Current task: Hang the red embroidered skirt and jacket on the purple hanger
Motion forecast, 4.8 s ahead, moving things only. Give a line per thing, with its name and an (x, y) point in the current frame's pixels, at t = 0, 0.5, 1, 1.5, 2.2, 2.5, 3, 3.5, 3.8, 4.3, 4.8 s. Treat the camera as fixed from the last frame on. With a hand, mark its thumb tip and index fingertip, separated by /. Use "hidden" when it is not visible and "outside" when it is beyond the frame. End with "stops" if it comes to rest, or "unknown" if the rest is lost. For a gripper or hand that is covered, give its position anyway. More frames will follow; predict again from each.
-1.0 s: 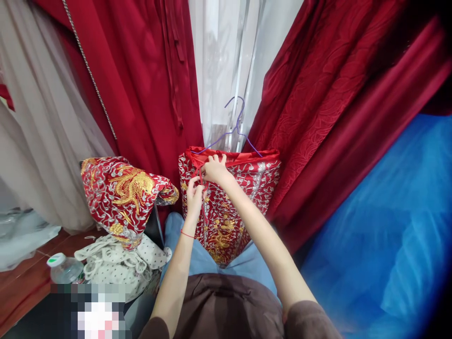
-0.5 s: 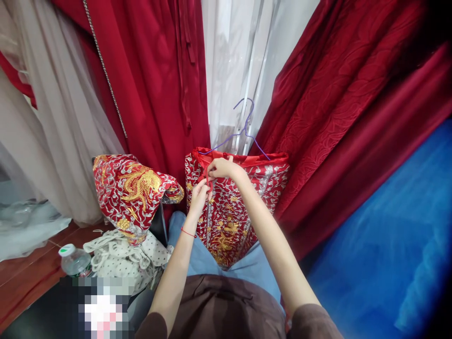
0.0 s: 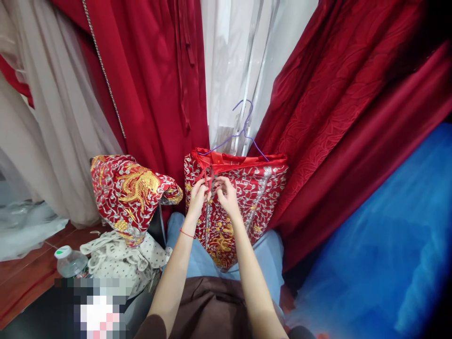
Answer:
left hand: (209, 184)/(213, 180) (207, 182)/(213, 184) (211, 174)/(211, 172) (198, 164)/(200, 163) (211, 152)/(210, 158) (208, 154)/(208, 160) (202, 157)/(205, 165) (206, 150)/(207, 152) (218, 170)/(216, 170) (217, 173)/(216, 173) (211, 159)/(211, 162)
right hand: (220, 189)/(214, 181) (212, 191)/(209, 195) (209, 172)/(206, 171) (230, 161)/(229, 165) (208, 162)/(211, 162) (216, 152)/(218, 161) (228, 157)/(228, 165) (222, 152)/(216, 162) (216, 163)/(210, 164) (215, 165)/(210, 165) (219, 160)/(217, 158)

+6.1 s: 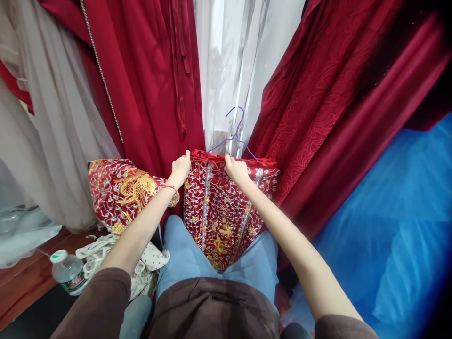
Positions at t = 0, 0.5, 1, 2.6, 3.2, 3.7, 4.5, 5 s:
red embroidered skirt: (226, 207) (227, 208) (230, 203) (213, 206) (194, 220) (194, 220) (230, 208) (228, 211)
red and gold embroidered jacket: (124, 190) (124, 190) (124, 190) (125, 194) (109, 187) (186, 174) (175, 178) (169, 186)
left hand: (186, 160)/(188, 154) (189, 161)/(190, 154) (194, 152)/(195, 150) (174, 171)/(168, 172) (141, 158)/(148, 148) (219, 185)/(211, 144) (168, 144)/(159, 138) (162, 148)/(151, 143)
right hand: (230, 164)/(227, 160) (246, 164)/(246, 160) (268, 162)/(272, 163) (188, 184)/(188, 170) (174, 148)/(174, 155) unknown

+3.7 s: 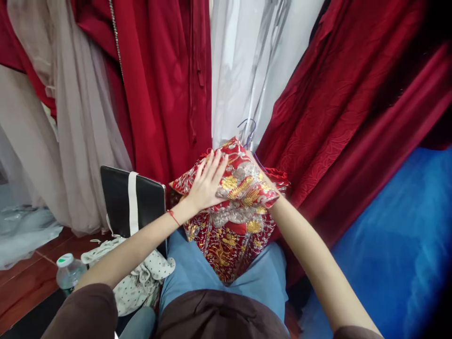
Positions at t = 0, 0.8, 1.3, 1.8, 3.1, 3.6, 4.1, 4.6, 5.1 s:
red embroidered skirt: (233, 240) (246, 218) (245, 221) (241, 219) (236, 217) stops
red and gold embroidered jacket: (233, 186) (186, 186) (180, 192) (188, 185) (239, 156) (232, 155) (213, 145) (208, 152) (220, 146)
left hand: (234, 193)/(228, 153) (180, 150)/(172, 144) (173, 154)/(163, 149) (191, 146)/(182, 140) (240, 157)/(225, 154) (216, 150)/(210, 148) (201, 131)/(202, 128) (206, 144)/(212, 147) (213, 138)/(213, 129)

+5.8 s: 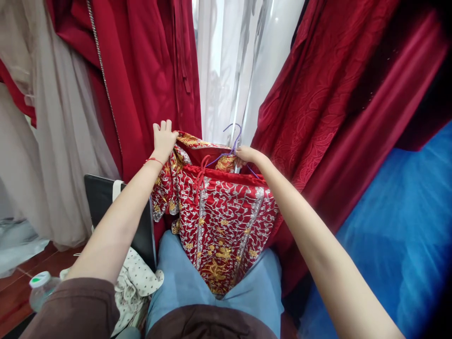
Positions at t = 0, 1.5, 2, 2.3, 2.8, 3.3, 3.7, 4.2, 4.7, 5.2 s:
red and gold embroidered jacket: (187, 155) (180, 161) (176, 153) (180, 159) (181, 163) (186, 202) (190, 211) (194, 210) (195, 217) (192, 211)
left hand: (176, 135)/(178, 138) (168, 148)/(170, 147) (169, 134)/(171, 135) (172, 148)/(176, 150) (179, 145)/(180, 147) (199, 160)/(195, 162) (228, 151)/(229, 155) (232, 149)/(229, 153) (229, 149)/(228, 153) (228, 145)/(229, 140)

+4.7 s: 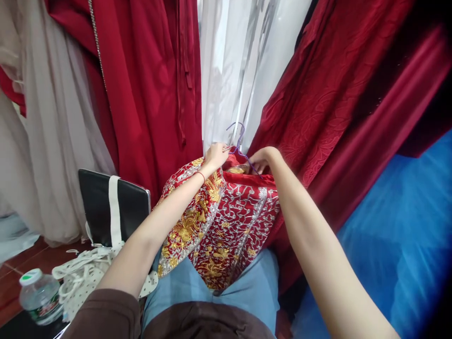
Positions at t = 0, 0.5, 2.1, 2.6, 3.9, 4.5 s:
red and gold embroidered jacket: (192, 215) (190, 209) (191, 200) (195, 194) (280, 197) (251, 193)
left hand: (229, 147)/(228, 151) (228, 143)/(229, 138) (257, 176)/(251, 175) (245, 182)/(236, 176) (259, 168)/(254, 164) (256, 181)/(255, 164)
right hand: (241, 164)/(247, 168) (256, 146)/(253, 145) (271, 164)/(270, 167) (280, 190)/(279, 188) (332, 194)/(328, 194) (274, 229)/(273, 231)

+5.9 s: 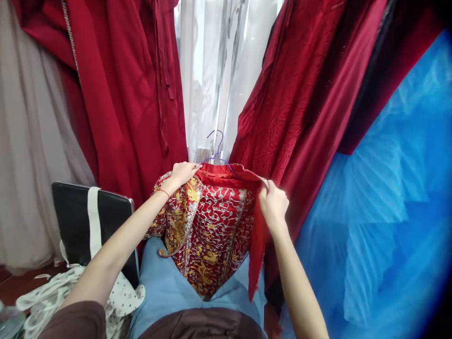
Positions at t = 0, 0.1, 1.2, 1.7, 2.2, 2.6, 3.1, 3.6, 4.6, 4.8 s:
red and gold embroidered jacket: (191, 198) (190, 197) (207, 175) (209, 176) (226, 167) (210, 174) (214, 201) (208, 204) (201, 208) (203, 212)
left hand: (200, 166)/(195, 170) (201, 165)/(196, 170) (174, 174)/(170, 177) (170, 187)/(171, 188) (165, 149)/(162, 145) (154, 172)/(150, 170) (182, 210)/(177, 206) (194, 234)/(191, 230) (173, 173)/(168, 181) (182, 179)/(176, 176)
right hand: (266, 184)/(262, 186) (265, 181)/(262, 183) (256, 184)/(257, 186) (252, 190)/(257, 190) (284, 169)/(285, 172) (246, 197)/(246, 196) (220, 211)/(220, 210) (201, 219)/(202, 220) (238, 173)/(241, 176) (234, 174)/(238, 172)

